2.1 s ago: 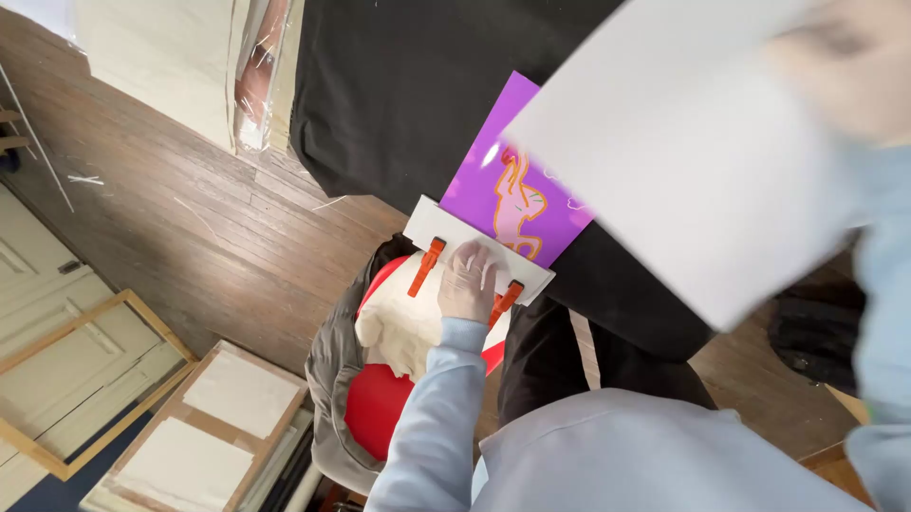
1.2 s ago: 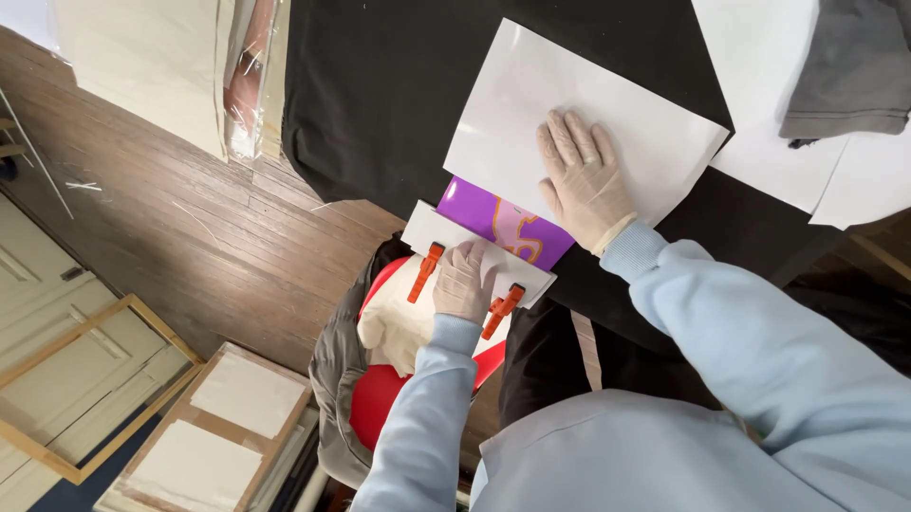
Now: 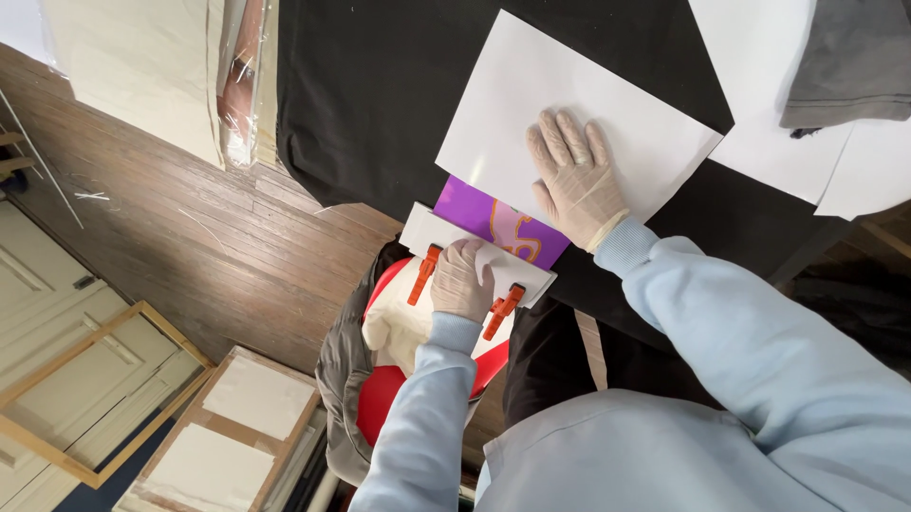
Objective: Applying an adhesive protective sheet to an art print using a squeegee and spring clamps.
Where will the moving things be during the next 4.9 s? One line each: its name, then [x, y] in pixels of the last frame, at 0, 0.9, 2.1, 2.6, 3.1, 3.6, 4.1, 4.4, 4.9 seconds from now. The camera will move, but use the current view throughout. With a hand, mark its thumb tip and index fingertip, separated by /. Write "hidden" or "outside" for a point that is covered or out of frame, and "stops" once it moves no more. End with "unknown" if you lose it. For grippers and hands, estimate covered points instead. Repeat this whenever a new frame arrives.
dark grey cloth: [851, 64] [851, 64] [545, 103] [578, 118] [645, 178] [561, 115] [534, 99] [604, 149] [582, 134]
left hand: [487, 267]/[478, 243] [521, 169]/[523, 123] [533, 174]/[519, 130] [532, 169]/[525, 127] [515, 175]/[523, 136] [522, 179]/[526, 156] [563, 193]/[531, 152] [563, 194]/[526, 141] [563, 193]/[527, 145]
right hand: [533, 183]/[533, 129] [599, 150]/[613, 89] [542, 115]/[516, 113] [579, 144]/[553, 137] [660, 193]/[623, 191] [581, 131]/[548, 129] [549, 116]/[522, 112] [626, 168]/[586, 164] [597, 146]/[568, 143]

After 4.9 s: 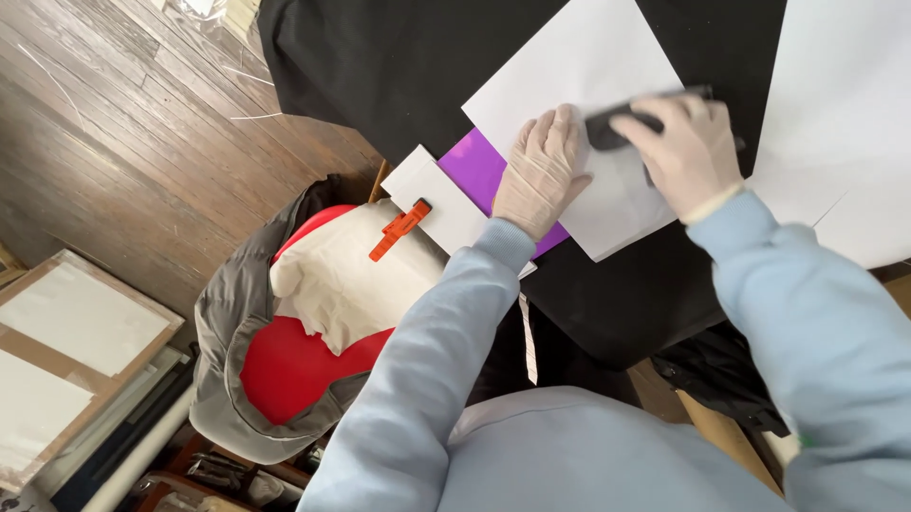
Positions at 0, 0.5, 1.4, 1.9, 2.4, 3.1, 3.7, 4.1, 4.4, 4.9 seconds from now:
dark grey cloth: [649, 121] [617, 77] [603, 55] [636, 114] [644, 132] [647, 150] [616, 83] [588, 52] [652, 161] [607, 79]
right hand: [644, 141]/[620, 128] [614, 102]/[588, 86] [600, 75]/[573, 59] [631, 143]/[606, 112] [634, 145]/[614, 123] [645, 172]/[618, 144] [599, 93]/[581, 85] [584, 73]/[559, 51] [648, 182]/[620, 156] [597, 88]/[575, 74]

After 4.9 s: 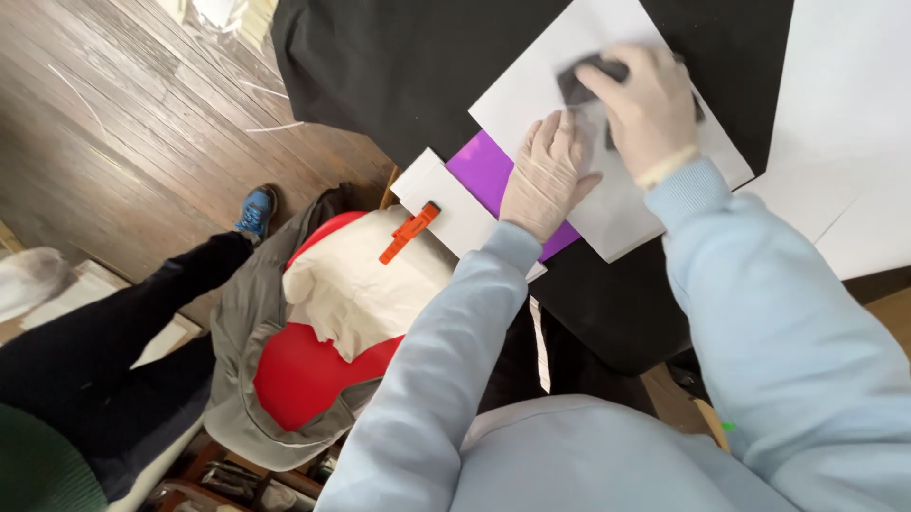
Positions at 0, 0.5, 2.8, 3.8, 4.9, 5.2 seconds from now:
dark grey cloth: [619, 82] [870, 66] hidden hidden hidden hidden
orange spring clamp: hidden hidden [499, 294] [499, 294] [634, 344] [666, 278]
left hand: [594, 183]/[580, 127] [576, 171]/[572, 126] [471, 243]/[460, 233] [460, 239]/[456, 229] [458, 235]/[456, 225] [461, 233]/[460, 222]
right hand: [609, 92]/[588, 78] [867, 96]/[871, 46] [831, 228]/[840, 219] [452, 304]/[472, 283] [607, 320]/[647, 328] [646, 293]/[684, 284]

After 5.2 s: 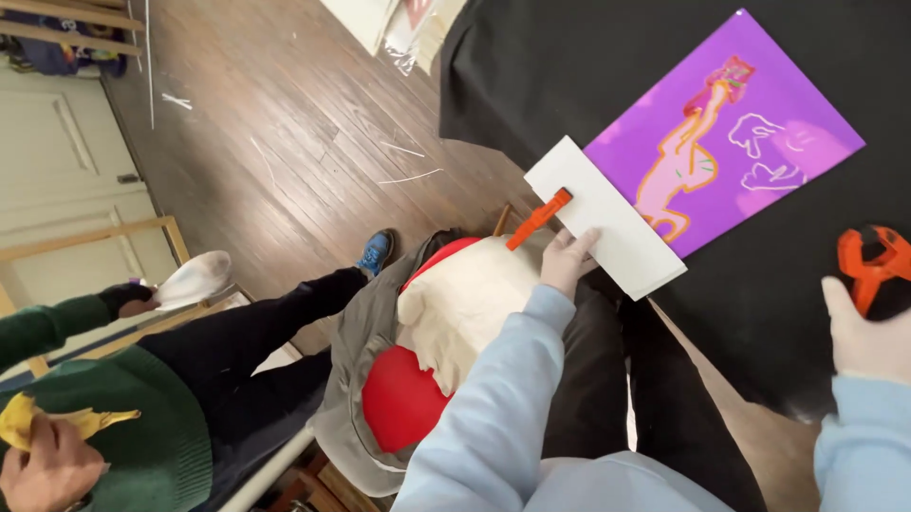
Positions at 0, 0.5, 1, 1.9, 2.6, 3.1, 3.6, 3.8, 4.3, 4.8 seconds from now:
orange spring clamp: [874, 265] [893, 274] stops
orange spring clamp: [539, 218] [539, 218] [546, 207] [558, 11] [551, 38] stops
white rectangular board: [605, 218] [605, 218] [605, 218] [605, 218] [601, 236] [685, 242] [806, 287] outside [841, 291] [788, 304]
white rectangular board: hidden hidden hidden hidden hidden [560, 173] [612, 217] [591, 223] [546, 258] [509, 325]
left hand: [592, 228]/[589, 223] [586, 235]/[586, 227] [539, 231]/[529, 204] [562, 15]/outside [546, 250]/[571, 248] [569, 248]/[582, 239] [526, 174]/[538, 175] [513, 183]/[522, 176] [466, 261]/[465, 255] [424, 318]/[429, 312]
right hand: [833, 304]/[891, 296] [595, 265]/[608, 214] [596, 261]/[605, 205] [596, 260]/[605, 209] [600, 286]/[613, 236] [664, 298]/[708, 243] [747, 341]/[817, 294] [838, 320]/outside [787, 348]/[856, 299] [770, 371]/[815, 313]

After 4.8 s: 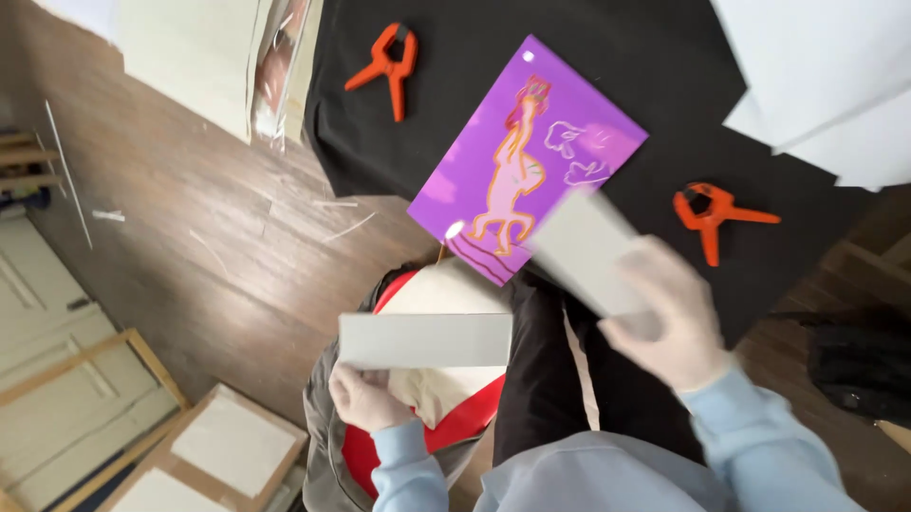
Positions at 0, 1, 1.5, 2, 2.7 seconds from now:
white rectangular board: [601, 263] outside outside outside hidden
white rectangular board: [426, 340] outside outside outside hidden
purple art print: [525, 161] [525, 161] [514, 166] [449, 138] [533, 118]
left hand: [342, 358]/[348, 351] [390, 206]/[356, 163] [401, 247]/[409, 165] [375, 221]/[356, 151] [462, 228]/[486, 186]
right hand: [609, 320]/[617, 266] outside outside [652, 184]/[672, 142] [535, 312]/[547, 289]

